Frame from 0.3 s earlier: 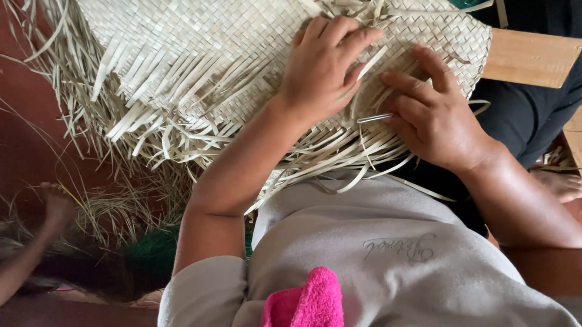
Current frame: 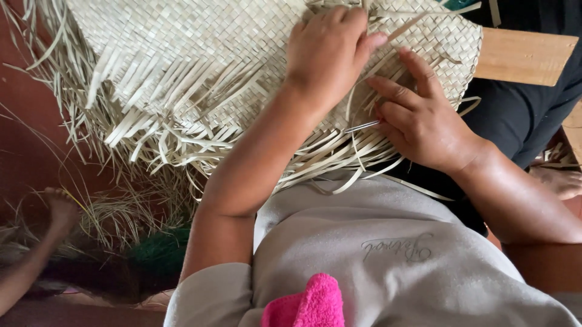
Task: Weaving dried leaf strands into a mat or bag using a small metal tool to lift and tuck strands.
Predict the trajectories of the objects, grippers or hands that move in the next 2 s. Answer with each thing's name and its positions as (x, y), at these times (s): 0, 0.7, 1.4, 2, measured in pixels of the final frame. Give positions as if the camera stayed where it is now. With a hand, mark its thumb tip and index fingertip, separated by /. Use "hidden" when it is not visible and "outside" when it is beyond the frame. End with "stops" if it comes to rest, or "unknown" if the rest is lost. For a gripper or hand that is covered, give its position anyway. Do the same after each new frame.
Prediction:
small metal weaving tool: (363, 126) (369, 104) (328, 115) (322, 107)
dried leaf strand: hidden (359, 63) (316, 50) hidden
left hand: (382, 37)/(356, 30) (328, 57)/(337, 28) (308, 59)/(301, 21) (265, 32)/(281, 38)
right hand: (380, 119)/(381, 111) (381, 106)/(389, 96) (344, 106)/(343, 93) (340, 97)/(341, 89)

